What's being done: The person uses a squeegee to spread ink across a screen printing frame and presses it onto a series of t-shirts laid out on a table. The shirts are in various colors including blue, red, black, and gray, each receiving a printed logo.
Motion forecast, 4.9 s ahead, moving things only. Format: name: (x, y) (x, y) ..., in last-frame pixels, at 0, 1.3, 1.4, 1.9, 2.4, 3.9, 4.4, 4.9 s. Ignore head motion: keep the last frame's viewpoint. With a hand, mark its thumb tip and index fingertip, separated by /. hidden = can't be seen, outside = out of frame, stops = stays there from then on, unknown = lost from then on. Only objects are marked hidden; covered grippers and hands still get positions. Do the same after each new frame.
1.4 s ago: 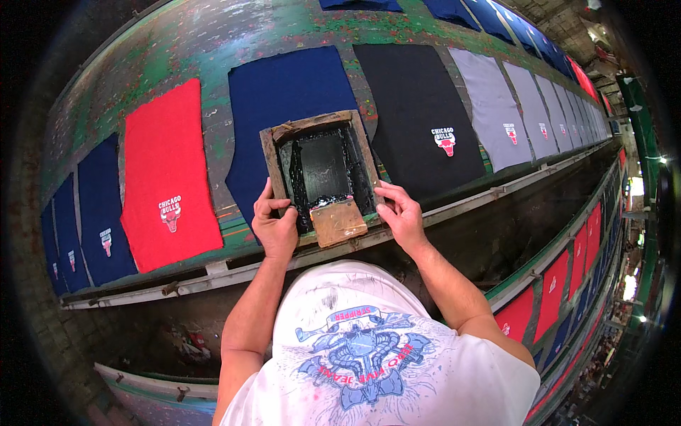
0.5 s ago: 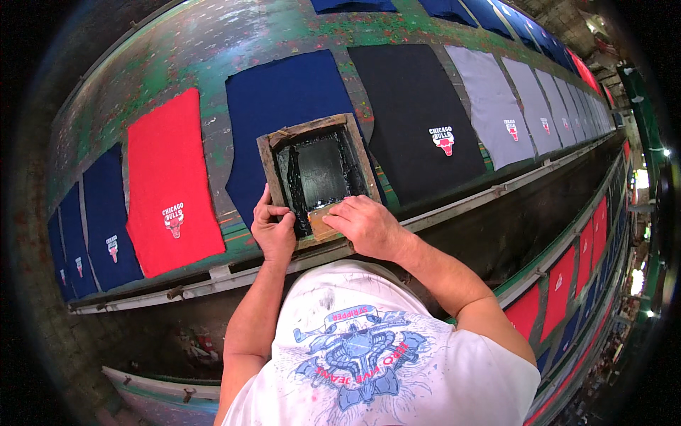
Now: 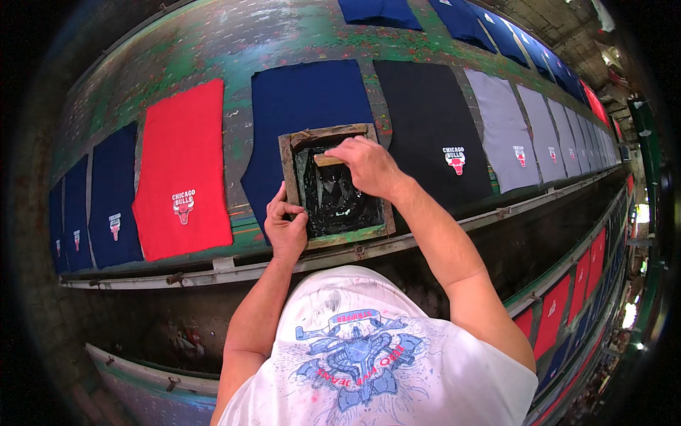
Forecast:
wooden screen printing frame: (336, 185) (331, 183) (332, 183) (293, 184) (221, 231) (453, 166) stops
small wooden squeegee: (338, 159) (341, 233) (342, 233) (302, 254) (236, 293) (462, 211) stops
left hand: (302, 214)/(300, 213) (297, 214)/(296, 213) (297, 213)/(296, 213) (246, 234)/(244, 232) (179, 270)/(186, 270) (426, 191)/(433, 188) (425, 193)/(429, 192) (424, 192)/(425, 191)
right hand: (349, 162)/(330, 154) (349, 254)/(335, 237) (356, 242)/(352, 214) (353, 248)/(346, 210) (291, 290)/(264, 254) (486, 203)/(482, 181) stops

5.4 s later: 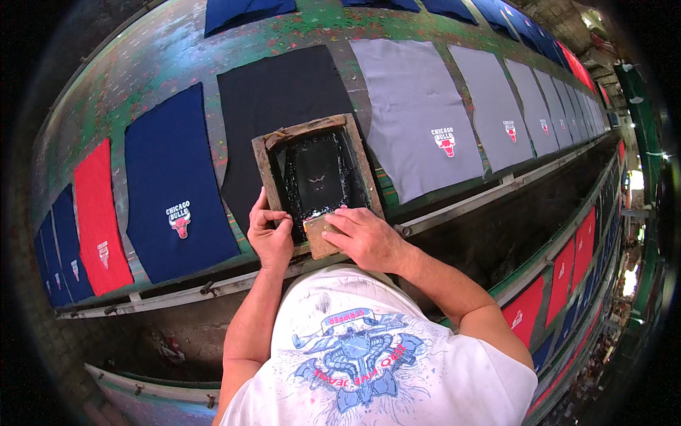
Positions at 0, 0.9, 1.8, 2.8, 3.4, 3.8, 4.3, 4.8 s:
wooden screen printing frame: (317, 180) (317, 183) (313, 181) (209, 268) (243, 248) (361, 188) (443, 147) (445, 149)
small wooden squeegee: (331, 233) (327, 210) (334, 238) (245, 325) (268, 312) (379, 252) (463, 193) (466, 191)
left hand: (287, 218)/(284, 217) (280, 209)/(276, 192) (281, 226)/(280, 211) (197, 319)/(188, 315) (215, 295)/(201, 285) (303, 249)/(294, 233) (414, 182)/(419, 172) (424, 185)/(430, 177)
right hand: (341, 249)/(328, 233) (340, 217)/(322, 211) (369, 223)/(369, 192) (298, 319)/(258, 290) (337, 314)/(305, 282) (444, 238)/(430, 203) (490, 187)/(481, 161) (492, 184)/(482, 163)

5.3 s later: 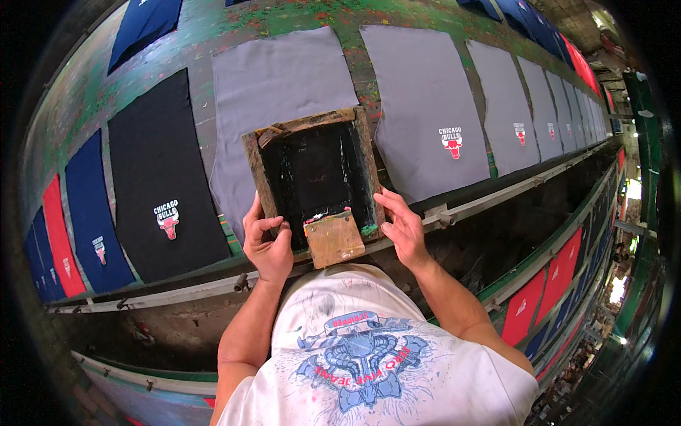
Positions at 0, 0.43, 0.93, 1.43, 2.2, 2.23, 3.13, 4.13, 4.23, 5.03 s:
wooden screen printing frame: (316, 181) (315, 180) (317, 180) (315, 177) (316, 185) (316, 186) (314, 182) (197, 266) (194, 261) (285, 199)
small wooden squeegee: (334, 240) (334, 237) (334, 237) (330, 231) (321, 192) (321, 199) (334, 241) (234, 322) (231, 319) (302, 274)
left hand: (283, 225)/(280, 222) (283, 221)/(281, 220) (283, 221)/(281, 219) (283, 219)/(278, 212) (277, 217)/(270, 195) (276, 216)/(269, 195) (278, 226)/(277, 211) (172, 319)/(183, 322) (172, 311)/(181, 314) (232, 258)/(226, 248)
right hand: (383, 228)/(376, 195) (382, 226)/(374, 192) (378, 224)/(374, 202) (342, 246)/(329, 234) (334, 197)/(313, 192) (335, 205)/(315, 199) (368, 233)/(370, 198) (291, 316)/(250, 291) (288, 317)/(247, 290) (372, 273)/(354, 237)

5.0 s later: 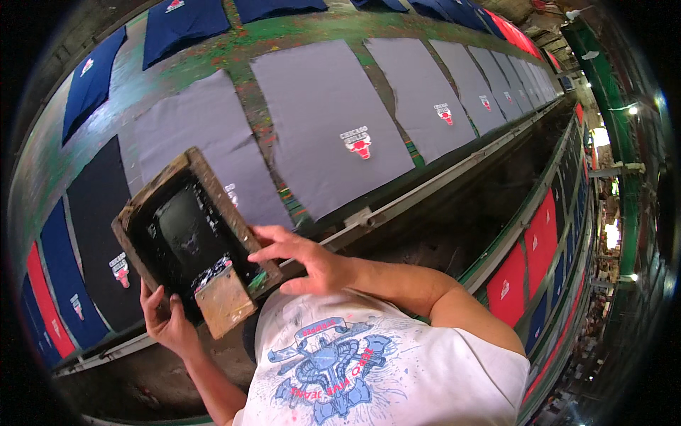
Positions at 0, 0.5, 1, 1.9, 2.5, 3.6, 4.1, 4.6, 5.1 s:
wooden screen printing frame: (196, 235) (348, 152) (357, 152) (358, 153) (357, 152) (356, 155) (357, 154) (359, 151) (295, 171)
small wooden squeegee: (225, 302) (376, 198) (387, 196) (383, 194) (382, 194) (357, 123) (380, 187) (383, 197) (333, 237)
left hand: (173, 298)/(163, 288) (319, 194)/(323, 187) (338, 195)/(341, 188) (332, 191)/(333, 190) (330, 194)/(331, 195) (329, 191)/(320, 165) (329, 186)/(321, 162) (330, 190)/(330, 170) (253, 240)/(242, 223)
right hand: (285, 292)/(252, 259) (406, 194)/(397, 167) (414, 189)/(404, 168) (412, 188)/(400, 164) (409, 186)/(401, 161) (367, 126)/(350, 122) (388, 195)/(373, 188) (402, 183)/(398, 154) (387, 225)/(369, 189)

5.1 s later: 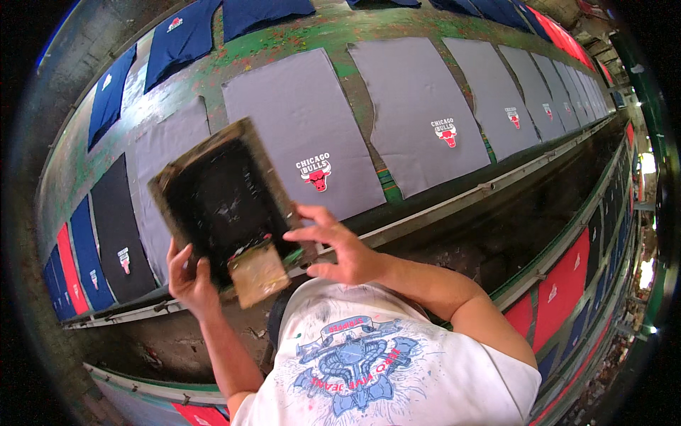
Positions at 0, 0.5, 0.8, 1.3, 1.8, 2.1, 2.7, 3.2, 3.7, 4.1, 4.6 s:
wooden screen printing frame: (229, 209) (196, 258) (203, 255) (255, 216) (426, 137) (447, 138) (444, 139) (443, 140) (437, 143) (435, 143) (446, 141)
small wooden squeegee: (257, 274) (228, 311) (231, 309) (281, 280) (454, 185) (471, 181) (469, 181) (467, 180) (470, 177) (469, 177) (466, 167)
left hand: (203, 261)/(191, 247) (171, 303)/(183, 306) (180, 293)/(187, 301) (218, 263)/(212, 258) (393, 176)/(394, 163) (424, 171)/(428, 162) (422, 173)/(425, 167) (418, 171)/(419, 167) (417, 172)/(418, 167) (415, 172)/(415, 168) (421, 162)/(413, 140)
right hand: (310, 274)/(290, 236) (268, 307)/(234, 280) (273, 308)/(241, 279) (338, 276)/(316, 240) (481, 180)/(473, 150) (494, 174)/(486, 151) (492, 177)/(483, 155) (490, 176)/(480, 154) (492, 173)/(489, 158) (476, 197)/(470, 184) (472, 170)/(462, 167)

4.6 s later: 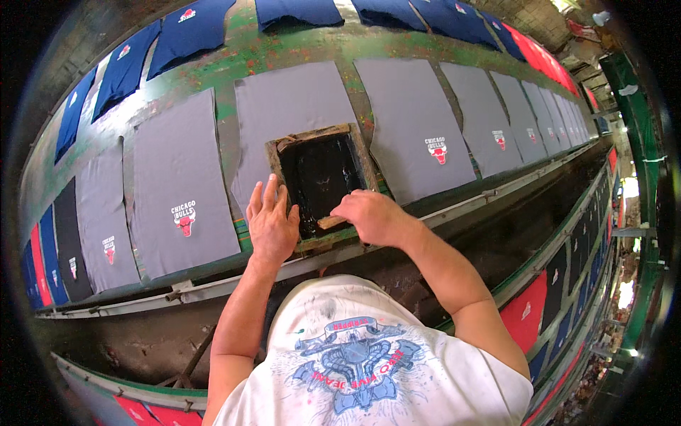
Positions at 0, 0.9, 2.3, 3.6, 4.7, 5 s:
wooden screen printing frame: (325, 185) (320, 186) (332, 170) (436, 157) (426, 160) (429, 159)
small wooden squeegee: (340, 217) (329, 201) (350, 224) (456, 195) (455, 192) (453, 187)
left hand: (292, 209)/(282, 186) (281, 205)/(277, 187) (290, 203)/(290, 185) (412, 182)/(415, 176) (405, 182)/(406, 176) (407, 180)/(401, 160)
right hand: (351, 220)/(337, 216) (332, 211)/(320, 203) (383, 220)/(381, 195) (472, 190)/(468, 173) (465, 209)/(461, 191) (458, 195)/(449, 186)

